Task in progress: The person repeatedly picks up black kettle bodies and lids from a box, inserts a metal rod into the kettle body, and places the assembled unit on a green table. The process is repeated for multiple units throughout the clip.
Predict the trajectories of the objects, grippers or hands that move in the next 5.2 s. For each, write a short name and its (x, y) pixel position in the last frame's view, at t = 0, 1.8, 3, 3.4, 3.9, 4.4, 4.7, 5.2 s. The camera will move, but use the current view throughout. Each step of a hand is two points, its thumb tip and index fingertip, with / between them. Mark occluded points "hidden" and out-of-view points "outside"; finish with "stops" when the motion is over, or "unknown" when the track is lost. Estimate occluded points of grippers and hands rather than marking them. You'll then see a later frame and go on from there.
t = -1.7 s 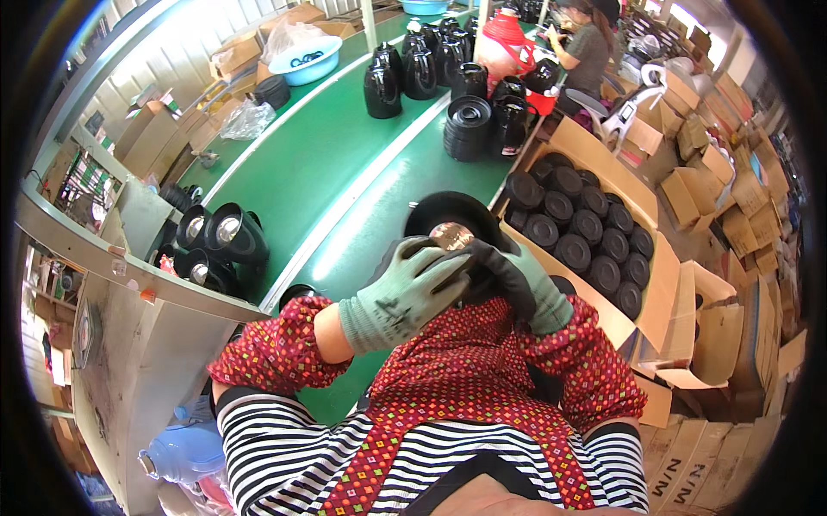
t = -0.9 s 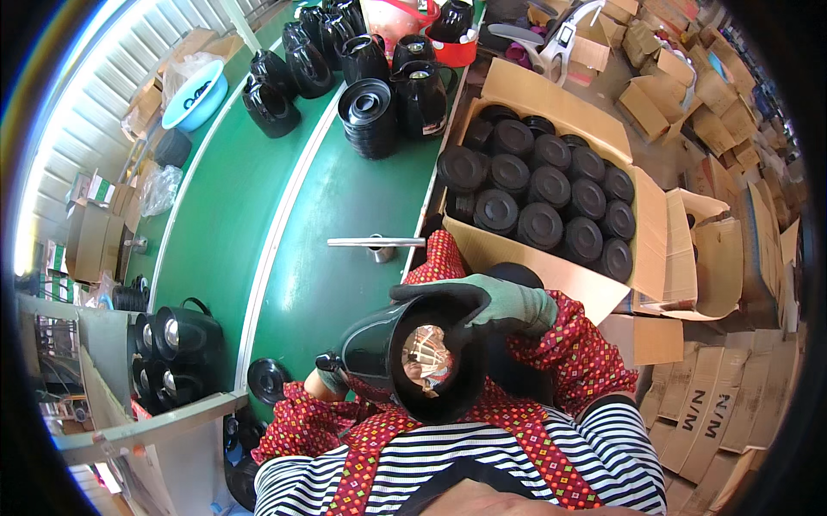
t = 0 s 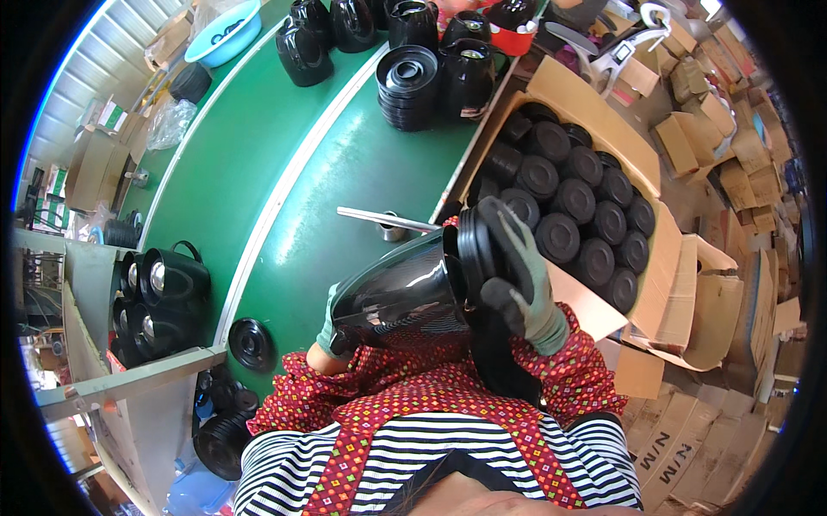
black kettle body: (401, 294) (433, 385) (486, 354) (522, 383) (487, 372) (483, 349) (506, 318) (506, 318)
round black base lid: (483, 258) (537, 403) (553, 350) (536, 335) (513, 315) (493, 315) (502, 289) (502, 289)
metal T-handle wrench: (390, 222) (390, 222) (390, 222) (390, 222) (390, 222) (397, 221) (473, 251) (520, 282)
left hand: (390, 314)/(397, 283) (395, 342)/(388, 300) (440, 325)/(447, 263) (475, 425)/(510, 378) (416, 382)/(432, 356) (363, 232)/(383, 209) (444, 289)/(465, 235) (501, 301)/(504, 323)
right hand: (487, 292)/(491, 208) (540, 366)/(533, 292) (539, 314)/(514, 287) (506, 343)/(513, 289) (520, 317)/(516, 292) (514, 309)/(499, 279) (478, 239)/(472, 210) (496, 275)/(490, 256)

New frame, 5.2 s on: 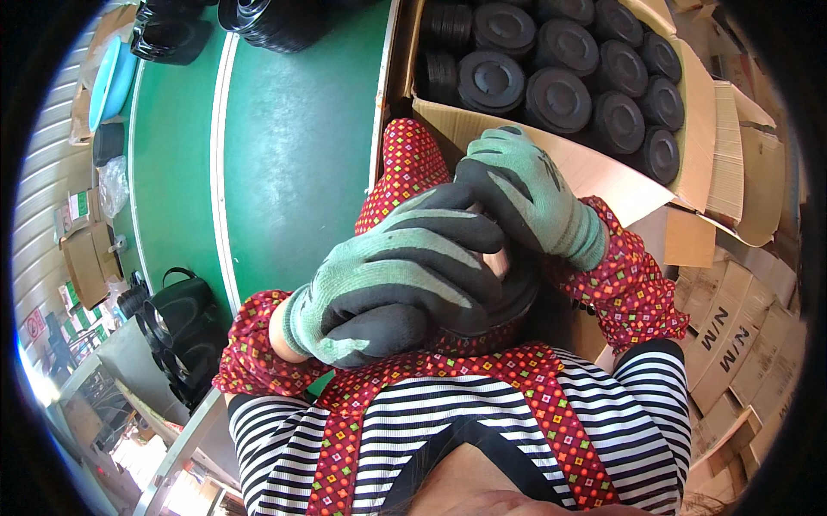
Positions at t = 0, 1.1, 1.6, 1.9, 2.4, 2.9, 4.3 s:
black kettle body: (485, 316) (485, 316) (485, 316) (454, 335) (435, 213) (157, 162) (150, 153)
black kettle body: (181, 310) (181, 310) (181, 310) (181, 310) (181, 310) (181, 310) (309, 222)
round black base lid: (498, 286) (498, 286) (498, 286) (455, 288) (490, 93) hidden hidden
metal T-handle wrench: (481, 232) (459, 215) (473, 199) (376, 136) (299, 232) stops
left hand: (407, 338)/(461, 317) (435, 254)/(434, 155) (435, 191)/(456, 154) (345, 182)/(338, 166) (370, 309)/(307, 258) (167, 174)/(175, 170) (318, 341)/(286, 340)
right hand: (470, 192)/(452, 167) (476, 243)/(472, 181) (506, 238)/(494, 167) (491, 300)/(488, 211) (542, 117)/(498, 98) (369, 214)/(354, 175) (290, 287)/(297, 168)

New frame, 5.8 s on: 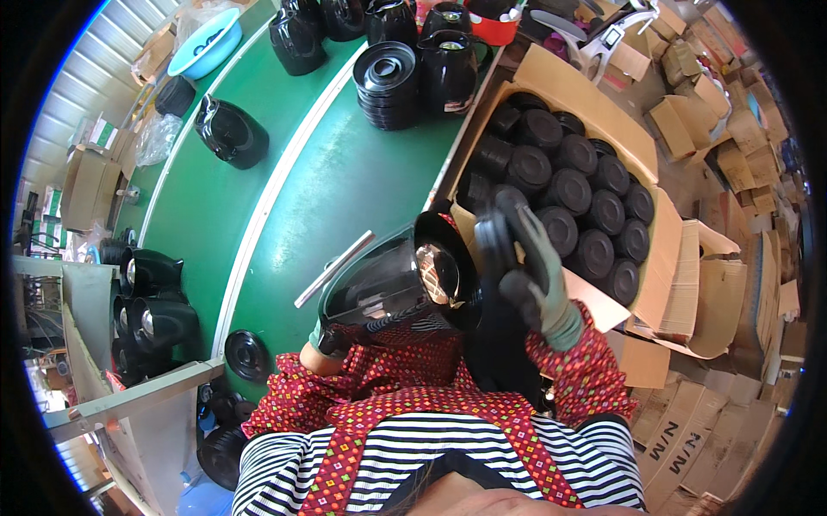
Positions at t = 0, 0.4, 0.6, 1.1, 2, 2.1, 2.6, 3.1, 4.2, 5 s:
black kettle body: (394, 277) (402, 316) (409, 324) (417, 306) (431, 336) (427, 325) (392, 331) (411, 339) (429, 331) (417, 358)
round black base lid: (496, 253) (482, 318) (495, 333) (513, 297) (501, 328) (500, 331) (492, 351) (512, 369) (525, 340) (497, 388)
left hand: (391, 310)/(404, 284) (385, 333)/(394, 300) (388, 334)/(391, 295) (382, 320)/(344, 279) (390, 344)/(372, 292) (382, 341)/(354, 281) (371, 339)/(381, 303) (384, 325)/(401, 294) (387, 337)/(367, 292) (414, 372)/(431, 333)
right hand: (500, 278)/(506, 199) (477, 370)/(484, 264) (492, 383)/(495, 280) (533, 273)/(492, 232) (477, 323)/(452, 299) (507, 309)/(472, 288) (488, 388)/(504, 287) (496, 405)/(522, 302) (533, 316)/(517, 259) (481, 405)/(488, 345)

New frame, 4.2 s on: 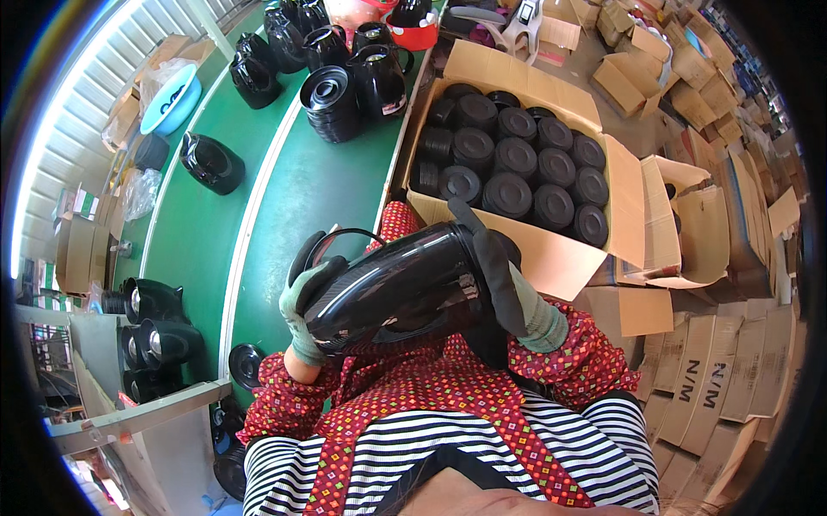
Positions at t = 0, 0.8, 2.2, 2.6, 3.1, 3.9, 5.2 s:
black kettle body: (398, 289) (394, 319) (391, 289) (417, 300) (413, 288) (390, 289) (454, 274)
round black base lid: (478, 268) (453, 305) (476, 278) (496, 277) (493, 270) (460, 275) hidden
left hand: (360, 299)/(336, 263) (395, 334)/(404, 297) (365, 297)/(346, 257) (365, 300)/(345, 265) (364, 297)/(334, 250) (388, 285)/(402, 260) (462, 328)/(445, 281)
right hand: (472, 238)/(455, 204) (445, 328)/(430, 262) (497, 269)/(465, 226) (491, 223)/(442, 241) (482, 221)/(429, 239) (464, 369)/(444, 240) (510, 243)/(483, 217)

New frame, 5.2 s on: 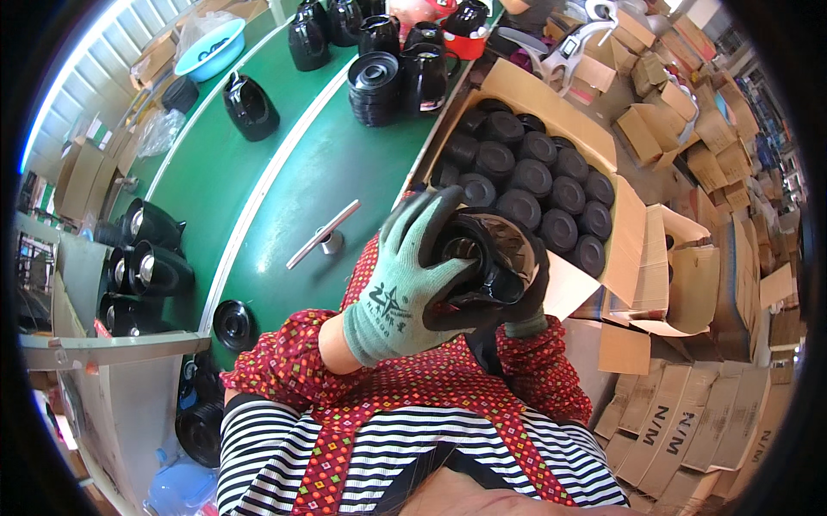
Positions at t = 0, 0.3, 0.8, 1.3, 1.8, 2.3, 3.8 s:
black kettle body: (478, 261) (480, 269) (448, 300) (468, 199) stops
round black base lid: hidden (541, 229) (453, 268) (445, 247) stops
metal T-handle wrench: (324, 235) (324, 235) (330, 232) (448, 201) (457, 227) (457, 238) (447, 246)
left hand: (474, 315)/(470, 265) (425, 352)/(433, 314) (316, 253)/(322, 223) (438, 216)/(434, 164) (524, 269)/(520, 245) (534, 287)/(535, 264) (424, 258)/(444, 232)
right hand: (524, 249)/(502, 222) (534, 219)/(510, 208) (448, 264)/(426, 252) (437, 210)/(423, 190) (437, 238)/(423, 242) (426, 237)/(411, 241) (446, 250)/(468, 234)

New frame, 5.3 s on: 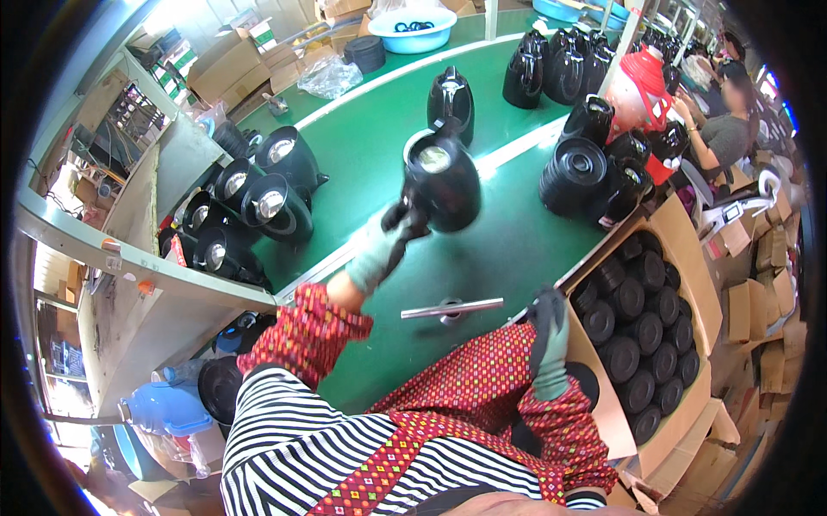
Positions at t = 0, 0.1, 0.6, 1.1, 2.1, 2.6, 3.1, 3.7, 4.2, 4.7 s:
black kettle body: (442, 179) (418, 141) (407, 125) stops
black kettle body: (289, 160) (289, 160) (289, 160) (342, 150) (516, 369) (504, 335) (532, 366) (549, 392) (539, 388) (542, 406)
round black base lid: hidden hidden hidden hidden (644, 366) (619, 353) (619, 392) (616, 411) (641, 444) (610, 439)
left hand: (418, 214)/(423, 209) (407, 165)/(408, 166) (362, 139)/(312, 134) (348, 156)/(329, 145) (491, 316)/(511, 322) (500, 326)/(516, 329) (498, 357)/(515, 346) (508, 363)/(511, 329) (505, 373)/(522, 349) (508, 371)/(527, 346)
right hand: (543, 302)/(544, 286) (520, 316)/(530, 296) (514, 324)/(519, 304) (511, 314)/(517, 295) (574, 388)/(544, 371) (598, 348)/(627, 332) (585, 413)/(616, 347) (624, 383)/(598, 350) (575, 434)/(629, 365) (620, 389)/(572, 372)

